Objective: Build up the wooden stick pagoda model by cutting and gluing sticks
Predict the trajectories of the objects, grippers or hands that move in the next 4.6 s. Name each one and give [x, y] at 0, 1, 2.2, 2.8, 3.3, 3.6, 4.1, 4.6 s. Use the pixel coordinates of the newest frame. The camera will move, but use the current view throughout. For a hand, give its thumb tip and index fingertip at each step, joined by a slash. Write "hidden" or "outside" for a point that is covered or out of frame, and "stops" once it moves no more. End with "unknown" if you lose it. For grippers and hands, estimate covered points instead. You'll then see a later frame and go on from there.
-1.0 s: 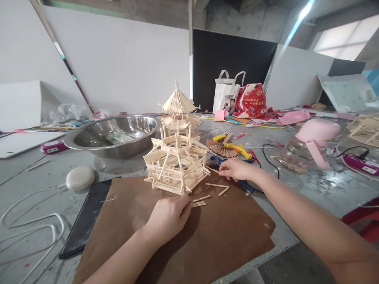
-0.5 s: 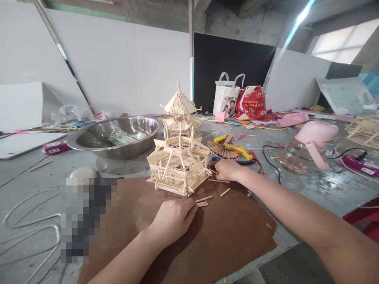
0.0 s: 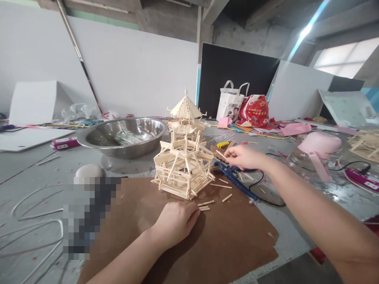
longer wooden stick: [221, 156] [206, 153] stops
left hand: [197, 211]/[193, 220] [198, 211]/[194, 221] [198, 211]/[195, 221] [196, 211]/[199, 210] stops
right hand: [227, 161]/[224, 162] [214, 156]/[210, 158] [214, 157]/[208, 158] [215, 157]/[208, 159] [215, 158]/[208, 159] [215, 158]/[207, 159] [214, 157]/[206, 158] [215, 157]/[205, 156]

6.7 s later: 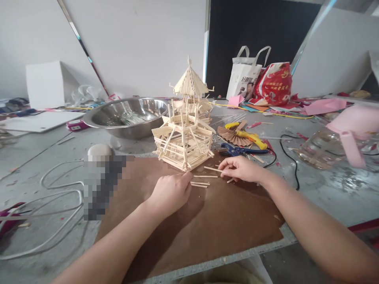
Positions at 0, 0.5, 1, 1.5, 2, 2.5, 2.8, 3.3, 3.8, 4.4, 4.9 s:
longer wooden stick: [214, 169] [225, 166] [225, 166] [225, 166] [226, 162] [210, 181] [207, 183] [207, 183] [206, 183] [208, 179] [211, 177]
short wooden stick: hidden [209, 189] [200, 184] [198, 181] [199, 184] [203, 186] [204, 186] [205, 185] [205, 185] [206, 181] [207, 179]
left hand: [186, 182]/[189, 180] [201, 193]/[204, 193] [201, 187]/[201, 190] [200, 182]/[199, 188] [201, 185]/[203, 189] [203, 188]/[205, 193] [204, 188]/[208, 191] [205, 187]/[206, 191] [207, 186]/[206, 196] [207, 187]/[204, 197] [191, 183]/[204, 175]
right hand: [222, 173]/[219, 172] [215, 188]/[211, 187] [231, 153]/[230, 156] [229, 168]/[223, 165] [230, 168]/[224, 166] [212, 180]/[210, 180] [209, 182]/[207, 183] [207, 183]/[205, 183] [207, 182]/[204, 183] [208, 184]/[206, 185] [211, 172]/[211, 174]

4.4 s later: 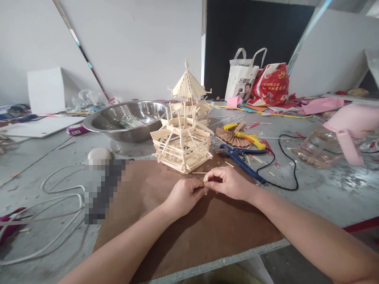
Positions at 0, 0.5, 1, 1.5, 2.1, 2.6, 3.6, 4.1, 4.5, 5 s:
longer wooden stick: [206, 181] [209, 179] [210, 175] [209, 177] [212, 183] [210, 180] [215, 168] [211, 179] [210, 183] [209, 178]
left hand: [206, 189]/[203, 199] [190, 185]/[203, 177] [189, 181]/[199, 174] [190, 181]/[199, 174] [203, 174]/[206, 181] [205, 176]/[202, 191] [182, 162]/[214, 165] [210, 177]/[213, 181] [215, 183]/[217, 188] [211, 180]/[211, 188]
right hand: [206, 185]/[205, 186] [210, 174]/[210, 176] [212, 167]/[213, 170] [211, 169]/[213, 172] [211, 173]/[212, 174] [213, 170]/[213, 171] [214, 171]/[216, 171] [213, 171]/[213, 172] [214, 171]/[209, 173] [264, 136]/[231, 133]

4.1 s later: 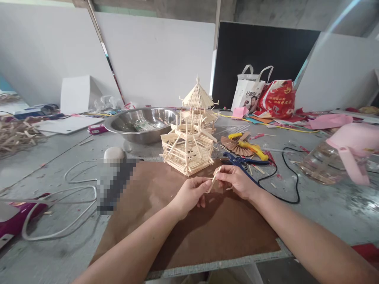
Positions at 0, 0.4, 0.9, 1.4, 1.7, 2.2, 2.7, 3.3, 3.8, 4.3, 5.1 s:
longer wooden stick: [213, 181] [212, 184] [210, 181] [242, 216] [240, 213] [246, 221] [242, 210] [229, 192] [208, 185] [210, 186] [210, 183]
short wooden stick: [211, 184] [211, 186] [208, 181] [238, 217] [237, 215] [242, 222] [238, 211] [227, 194] [205, 181] stops
left hand: [212, 180]/[215, 185] [217, 187]/[219, 192] [213, 184]/[213, 192] [231, 209]/[232, 211] [230, 209]/[230, 210] [236, 215]/[236, 216] [229, 206]/[229, 210] [229, 201]/[231, 206] [211, 191]/[214, 198] [213, 192]/[217, 196] [212, 187]/[216, 192]
right hand: [216, 175]/[216, 177] [217, 175]/[212, 177] [265, 146]/[234, 141] [256, 151]/[230, 149] [253, 151]/[226, 150] [249, 152]/[217, 151] [246, 154]/[211, 155] [230, 156]/[211, 159] [217, 178]/[213, 171] stops

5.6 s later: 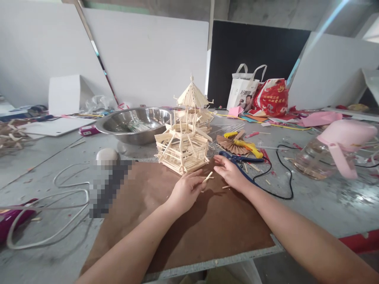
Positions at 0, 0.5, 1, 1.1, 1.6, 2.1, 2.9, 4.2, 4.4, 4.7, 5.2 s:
blue cutting pliers: [235, 159] [235, 159] [235, 159] [235, 159] [235, 162] [239, 144] [244, 142] [234, 146] [232, 145] [226, 148] [227, 148]
longer wooden stick: [207, 178] [202, 175] [195, 170] [195, 170] [194, 172] [196, 173] [197, 172] [220, 246] [212, 193] [201, 174] [203, 174]
short wooden stick: hidden hidden hidden hidden [192, 171] [194, 171] [195, 172] [217, 242] [211, 191] hidden hidden
left hand: [207, 184]/[211, 188] [198, 180]/[199, 188] [193, 175]/[193, 182] [192, 176]/[193, 183] [199, 173]/[200, 180] [199, 174]/[201, 177] [201, 174]/[203, 177] [220, 247]/[225, 255] [217, 204]/[221, 212] [204, 179]/[206, 181] [204, 180]/[209, 179]
right hand: [214, 168]/[213, 157] [210, 175]/[208, 161] [212, 174]/[208, 162] [218, 168]/[214, 159] [235, 173]/[241, 171] [238, 156]/[242, 147] [242, 145]/[236, 141] [238, 150]/[228, 154] [237, 151]/[227, 154] [232, 155]/[222, 154] [230, 160]/[219, 157]

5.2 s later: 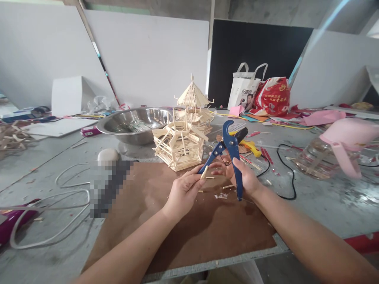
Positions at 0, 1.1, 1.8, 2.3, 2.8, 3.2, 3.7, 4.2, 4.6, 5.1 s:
blue cutting pliers: [227, 148] [216, 158] [210, 167] stops
longer wooden stick: [204, 174] [196, 165] [193, 166] [192, 166] [192, 167] stops
left hand: [205, 180]/[209, 179] [194, 173]/[196, 173] [191, 172]/[193, 180] [193, 171]/[194, 176] [193, 172]/[196, 170] [194, 173]/[195, 176] [195, 174]/[194, 184] [197, 174]/[194, 186] [197, 173]/[194, 183] [196, 172]/[198, 176]
right hand: [231, 160]/[220, 157] [220, 172]/[220, 154] [219, 178]/[214, 161] [219, 178]/[216, 164] [220, 177]/[217, 167] [219, 177]/[214, 162] [220, 177]/[214, 162] [220, 178]/[215, 165] [220, 178]/[217, 169] [218, 178]/[217, 170]

